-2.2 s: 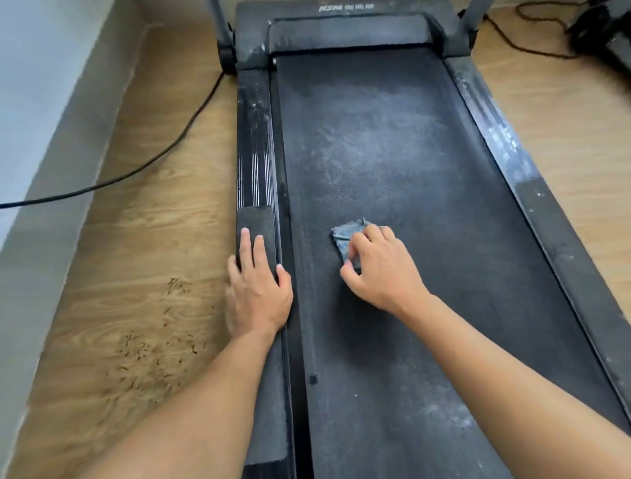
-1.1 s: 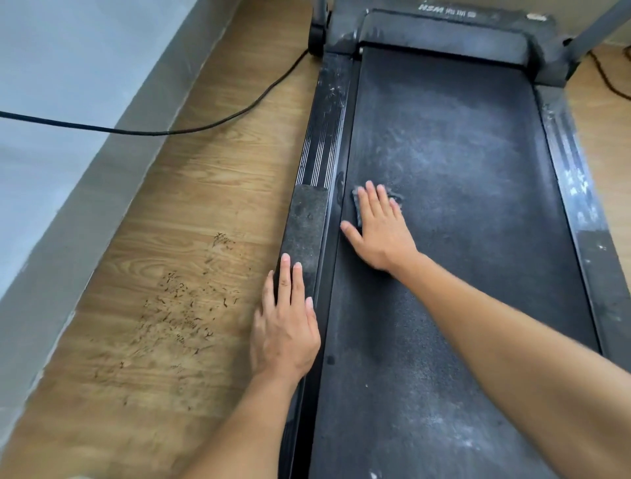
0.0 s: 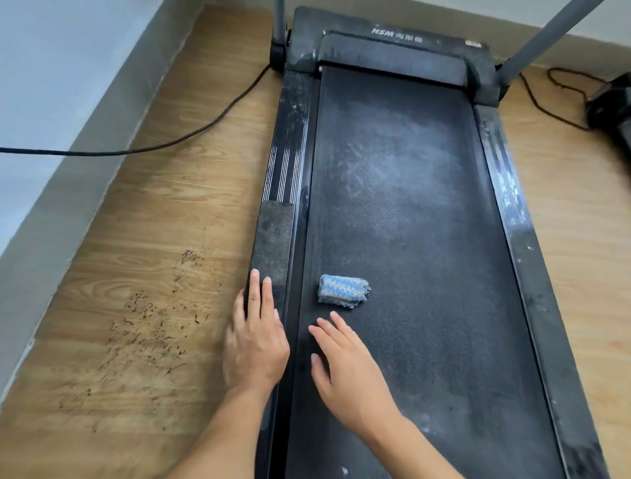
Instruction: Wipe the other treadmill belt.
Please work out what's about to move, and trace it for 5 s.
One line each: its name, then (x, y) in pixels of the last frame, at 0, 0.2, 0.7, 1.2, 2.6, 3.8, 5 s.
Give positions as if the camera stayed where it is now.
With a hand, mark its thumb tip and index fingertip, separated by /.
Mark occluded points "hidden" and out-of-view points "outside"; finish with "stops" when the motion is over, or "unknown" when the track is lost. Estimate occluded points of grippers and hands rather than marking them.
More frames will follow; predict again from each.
small blue-gray cleaning cloth: (343, 290) (343, 288) (332, 273) (369, 206) (404, 261) (464, 308) (359, 214)
left hand: (273, 314)/(263, 283) (274, 316)/(263, 283) (273, 314)/(263, 281) (274, 312)/(264, 279) (282, 313)/(264, 280) (309, 318)/(275, 281) (305, 322)/(274, 283)
right hand: (316, 349)/(311, 321) (342, 314)/(331, 298) (340, 268)/(338, 248) (349, 208)/(357, 186) (364, 274)/(394, 242) (421, 332)/(446, 288) (333, 236)/(349, 201)

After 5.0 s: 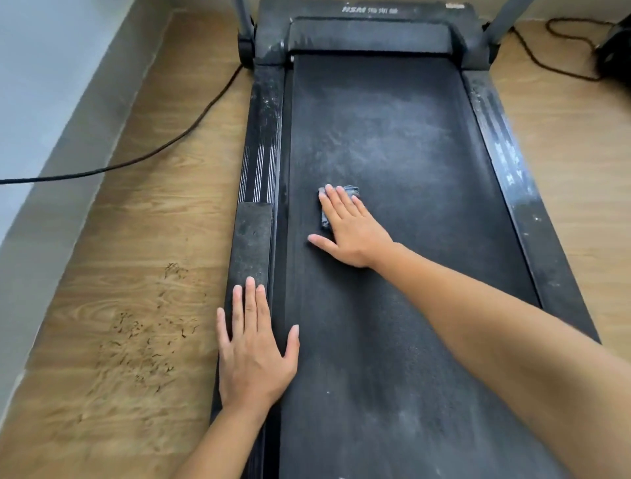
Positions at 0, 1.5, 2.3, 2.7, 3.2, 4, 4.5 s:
small blue-gray cleaning cloth: (338, 204) (342, 227) (397, 256) (391, 286) (373, 255) (513, 307) (309, 306)
left hand: (290, 326)/(254, 288) (290, 325)/(253, 287) (278, 321)/(254, 289) (262, 337)/(254, 292) (265, 336)/(256, 291) (264, 321)/(254, 291) (261, 321)/(254, 292)
right hand: (313, 231)/(328, 192) (294, 253)/(337, 216) (344, 275)/(391, 241) (367, 334)/(379, 273) (330, 281)/(365, 240) (468, 301)/(511, 292) (299, 355)/(294, 306)

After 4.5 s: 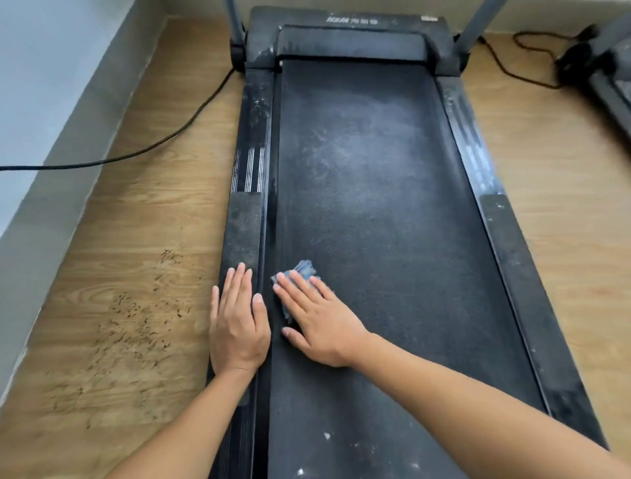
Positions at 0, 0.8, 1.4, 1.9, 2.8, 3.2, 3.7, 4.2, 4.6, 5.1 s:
small blue-gray cleaning cloth: (297, 283) (302, 269) (494, 324) (306, 376) (424, 351) (400, 333) (398, 333) (398, 322) (391, 328) (406, 325)
left hand: (253, 295)/(246, 272) (254, 296)/(246, 272) (258, 297)/(245, 274) (267, 301)/(248, 269) (423, 379)/(411, 341) (383, 338)/(386, 333) (369, 342)/(375, 327) (370, 263)/(370, 270) (393, 272)/(392, 277) (423, 263)/(430, 255)
right hand: (287, 327)/(283, 284) (275, 299)/(288, 263) (447, 316)/(491, 310) (324, 402)/(294, 378) (430, 333)/(424, 331) (416, 333)/(417, 319) (409, 333)/(417, 310) (417, 357)/(416, 327) (393, 344)/(393, 339) (414, 304)/(400, 299)

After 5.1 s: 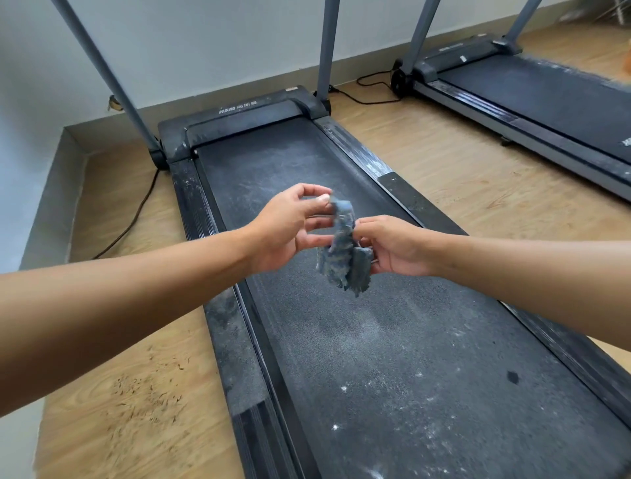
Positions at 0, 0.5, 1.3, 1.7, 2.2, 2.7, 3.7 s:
small blue-gray cleaning cloth: (344, 251) (350, 261) (357, 282) (336, 269) (337, 260) (352, 277) (297, 309)
left hand: (328, 200)/(333, 198) (339, 258)/(342, 230) (304, 259)/(301, 282) (331, 260)/(330, 259) (328, 251)/(310, 252) (335, 273)/(324, 260) (224, 298)/(244, 279)
right hand: (344, 237)/(335, 239) (357, 237)/(337, 236) (338, 285)/(342, 271) (335, 260)/(330, 253) (345, 245)/(342, 243) (351, 268)/(354, 264) (249, 339)/(268, 298)

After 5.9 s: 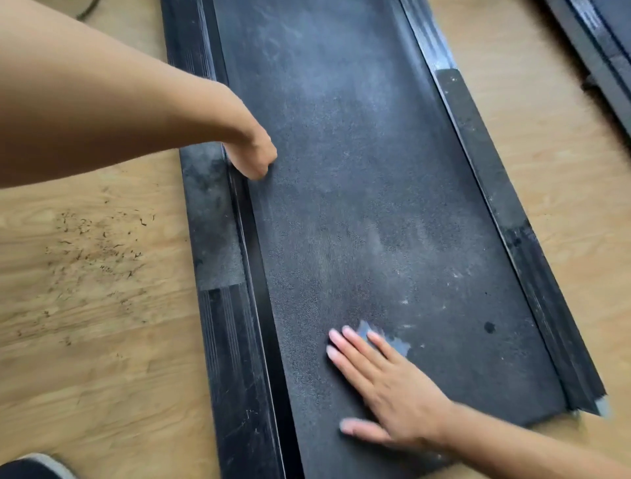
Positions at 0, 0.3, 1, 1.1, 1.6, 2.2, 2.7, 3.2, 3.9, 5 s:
small blue-gray cleaning cloth: hidden (345, 202) (392, 237) (391, 217) (401, 232) (434, 216) (460, 303) (503, 310) (510, 298) (503, 158)

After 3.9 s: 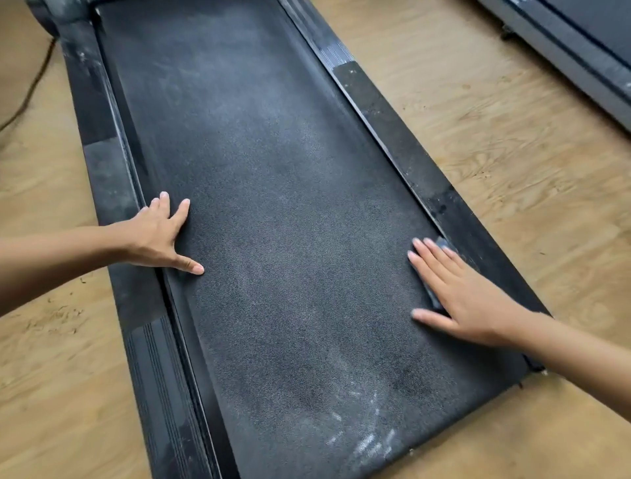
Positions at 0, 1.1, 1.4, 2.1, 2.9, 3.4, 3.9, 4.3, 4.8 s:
small blue-gray cleaning cloth: (439, 267) (389, 132) (367, 175) (270, 185) (374, 196) (203, 266) (401, 218) (285, 222) (319, 244)
left hand: (208, 271)/(186, 196) (183, 256)/(178, 197) (165, 256)/(133, 225) (150, 275)/(119, 246) (147, 275)/(123, 248) (133, 276)/(102, 244) (136, 273)/(107, 245) (130, 276)/(104, 248) (130, 275)/(103, 249)
right hand: (412, 310)/(416, 252) (395, 134)/(393, 120) (361, 206)/(374, 182) (235, 202)/(258, 164) (353, 217)/(375, 175) (170, 328)/(167, 272) (385, 244)/(396, 193) (252, 266)/(274, 212) (315, 306)/(306, 243)

